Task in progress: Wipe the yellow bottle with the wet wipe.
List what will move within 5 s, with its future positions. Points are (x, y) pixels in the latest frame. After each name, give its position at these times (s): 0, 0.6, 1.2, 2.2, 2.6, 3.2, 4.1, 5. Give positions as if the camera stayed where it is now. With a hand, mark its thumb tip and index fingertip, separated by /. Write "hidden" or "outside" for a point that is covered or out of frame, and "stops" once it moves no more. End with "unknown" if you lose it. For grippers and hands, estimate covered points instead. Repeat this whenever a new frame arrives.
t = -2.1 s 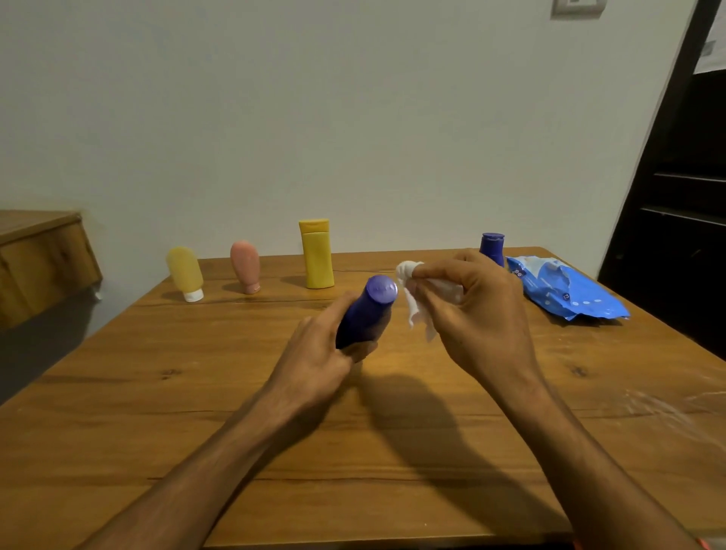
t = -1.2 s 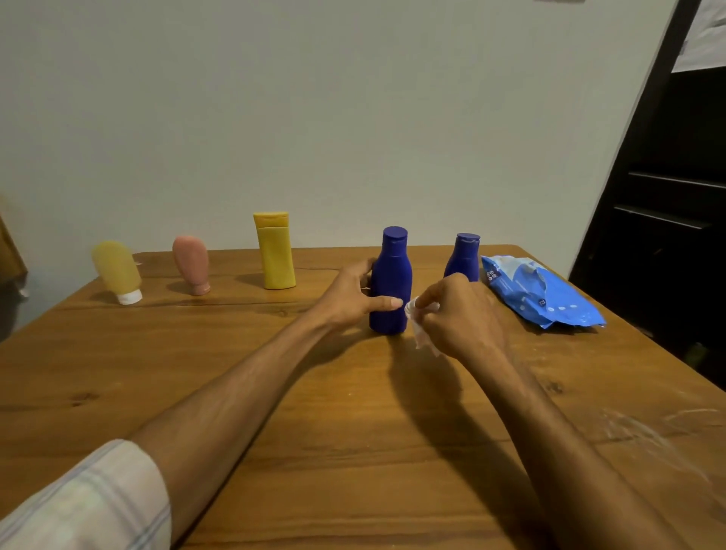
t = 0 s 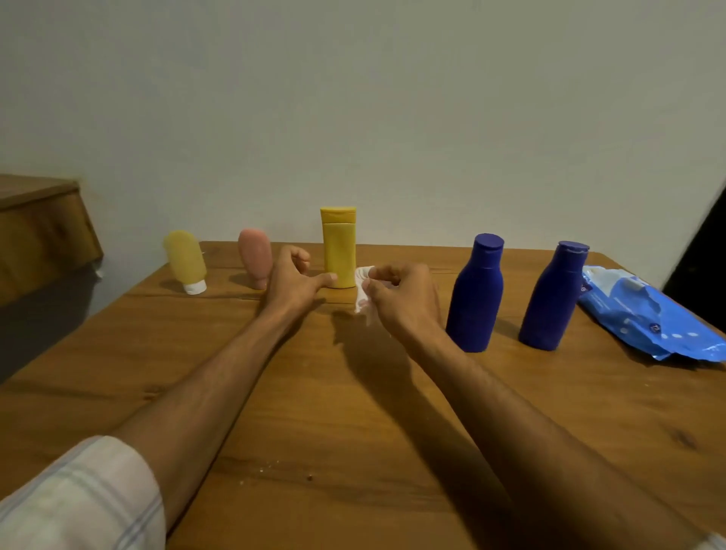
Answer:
tall flat yellow bottle: (339, 247) (339, 244) (323, 239) (346, 327) (351, 340) (364, 359) (379, 376) (413, 407)
white wet wipe: (363, 288) (346, 293) (352, 282) (415, 365) (389, 380) (355, 427) (367, 379) (412, 370)
left hand: (337, 277)/(311, 260) (344, 273)/(330, 245) (339, 261)/(327, 242) (310, 280)/(380, 285) (320, 278)/(393, 300) (327, 297)/(409, 336) (349, 318)/(411, 339) (403, 342)/(444, 349)
right hand: (369, 275)/(371, 267) (356, 276)/(359, 268) (358, 263)/(362, 251) (419, 330)/(415, 304) (387, 366)/(388, 323) (351, 433)/(350, 398) (375, 407)/(365, 374) (409, 374)/(403, 348)

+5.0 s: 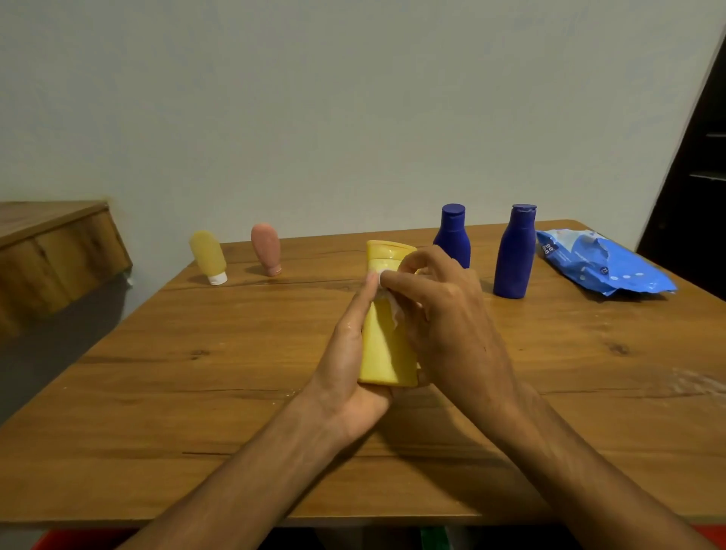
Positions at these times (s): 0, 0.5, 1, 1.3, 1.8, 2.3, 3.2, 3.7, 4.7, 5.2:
tall flat yellow bottle: (387, 314) (388, 314) (399, 320) (394, 319) (389, 309) (368, 300) (360, 296) (352, 293) (390, 313) (395, 314)
white wet wipe: (389, 297) (380, 290) (413, 253) (393, 261) (404, 258) (377, 307) (353, 324) (372, 316) (406, 255) (417, 250)
left hand: (380, 277)/(416, 286) (372, 279)/(421, 290) (384, 280)/(436, 309) (382, 278)/(431, 304) (366, 270)/(421, 290) (345, 269)/(390, 284) (343, 263)/(387, 287) (329, 260)/(375, 278) (385, 274)/(419, 289) (388, 275)/(423, 290)
right hand: (387, 300)/(381, 282) (385, 302)/(382, 279) (415, 280)/(413, 247) (403, 289)/(398, 257) (409, 277)/(406, 254) (370, 308)/(367, 292) (355, 333)/(343, 317) (375, 317)/(361, 296) (410, 274)/(408, 239) (421, 260)/(419, 234)

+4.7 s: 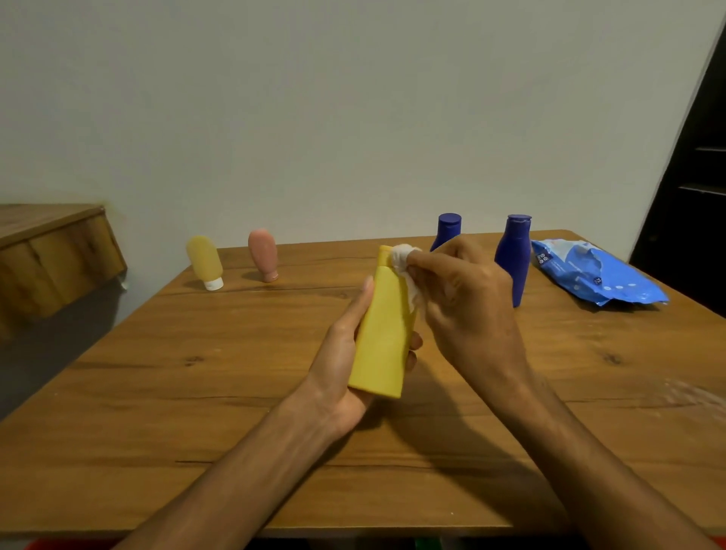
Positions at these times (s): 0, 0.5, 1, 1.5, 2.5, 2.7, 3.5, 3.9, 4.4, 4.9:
tall flat yellow bottle: (387, 322) (392, 323) (390, 322) (361, 298) (353, 309) (358, 307) (362, 296) (366, 305) stops
white wet wipe: (403, 264) (414, 259) (410, 264) (357, 333) (360, 312) (374, 310) (370, 325) (371, 334) (357, 321) (365, 295)
left hand: (382, 283)/(415, 298) (385, 284)/(420, 299) (383, 286)/(416, 299) (340, 267)/(391, 289) (352, 267)/(382, 289) (345, 261)/(370, 285) (313, 257)/(381, 276) (320, 264)/(381, 289) (349, 280)/(389, 293) (342, 274)/(388, 276)
right hand: (407, 283)/(406, 249) (418, 269)/(416, 244) (414, 275)/(410, 248) (355, 347)/(345, 323) (363, 317)/(353, 296) (373, 312)/(362, 292) (372, 325)/(361, 308) (373, 338)/(355, 317) (356, 333)/(356, 324) (369, 313)/(369, 286)

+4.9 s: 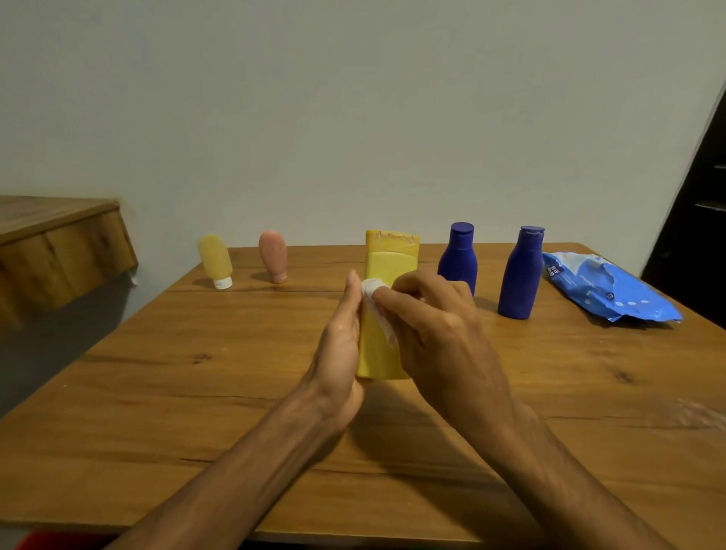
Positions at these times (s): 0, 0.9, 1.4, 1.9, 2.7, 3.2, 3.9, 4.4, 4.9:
tall flat yellow bottle: (380, 307) (378, 302) (370, 299) (391, 314) (400, 324) (392, 318) (404, 319) (395, 314) (392, 308)
white wet wipe: (377, 301) (376, 322) (362, 336) (397, 288) (394, 265) (376, 279) (412, 258) (419, 256) (420, 255)
left hand: (355, 278)/(399, 282) (353, 282)/(400, 291) (348, 276)/(397, 291) (368, 284)/(420, 299) (386, 292)/(430, 325) (377, 285)/(426, 305) (377, 281)/(439, 322) (370, 277)/(437, 307) (367, 272)/(436, 301)
right hand: (381, 319)/(381, 292) (377, 320)/(369, 310) (362, 351)/(343, 330) (399, 297)/(396, 268) (406, 289)/(395, 254) (393, 306)/(382, 276) (425, 278)/(417, 248) (426, 278)/(424, 244) (424, 282)/(424, 247)

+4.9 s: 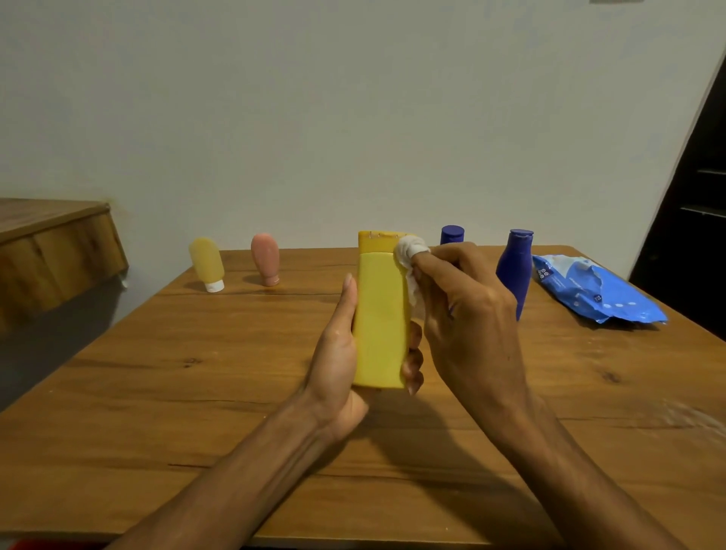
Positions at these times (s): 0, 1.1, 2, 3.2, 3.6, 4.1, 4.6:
tall flat yellow bottle: (382, 311) (398, 327) (388, 329) (358, 304) (367, 306) (367, 296) (340, 288)
white wet wipe: (410, 259) (414, 260) (373, 289) (394, 326) (392, 325) (425, 286) (382, 300)
left hand: (357, 275)/(426, 304) (372, 290)/(431, 327) (352, 288)/(427, 312) (363, 270)/(396, 296) (377, 278)/(402, 289) (350, 258)/(389, 276) (324, 260)/(366, 279)
right hand: (414, 285)/(413, 251) (420, 271)/(423, 255) (382, 323)/(375, 296) (385, 306)/(381, 287) (381, 304)/(379, 286) (424, 265)/(428, 243) (384, 294)/(381, 266)

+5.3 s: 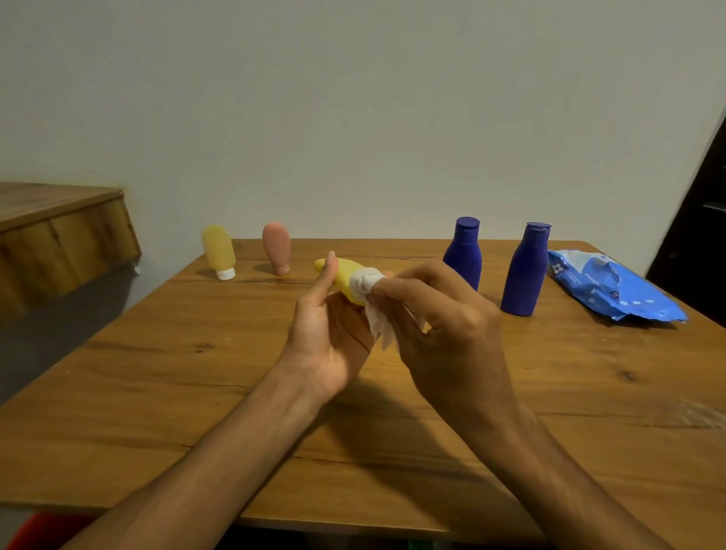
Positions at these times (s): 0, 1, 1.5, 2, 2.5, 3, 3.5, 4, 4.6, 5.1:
tall flat yellow bottle: (346, 278) (353, 273) (347, 273) (374, 284) (390, 293) (389, 296) (394, 299) (398, 291) (397, 299) (378, 292)
white wet wipe: (372, 297) (407, 277) (374, 295) (428, 271) (443, 268) (413, 283) (424, 288) (453, 273) (435, 281) (453, 274)
left hand: (337, 251)/(378, 271) (330, 245)/(367, 253) (334, 249)/(378, 266) (384, 277)/(389, 266) (402, 306)/(406, 272) (399, 313)/(413, 288) (395, 321)/(413, 288) (396, 313)/(411, 276) (396, 323)/(412, 286) (390, 308)/(391, 272)
right hand: (376, 299)/(381, 281) (408, 277)/(416, 256) (378, 299)/(381, 276) (430, 255)/(430, 233) (443, 247)/(450, 219) (412, 269)/(408, 250) (425, 277)/(417, 263) (460, 265)/(451, 252) (436, 276)/(427, 259) (457, 266)/(446, 265)

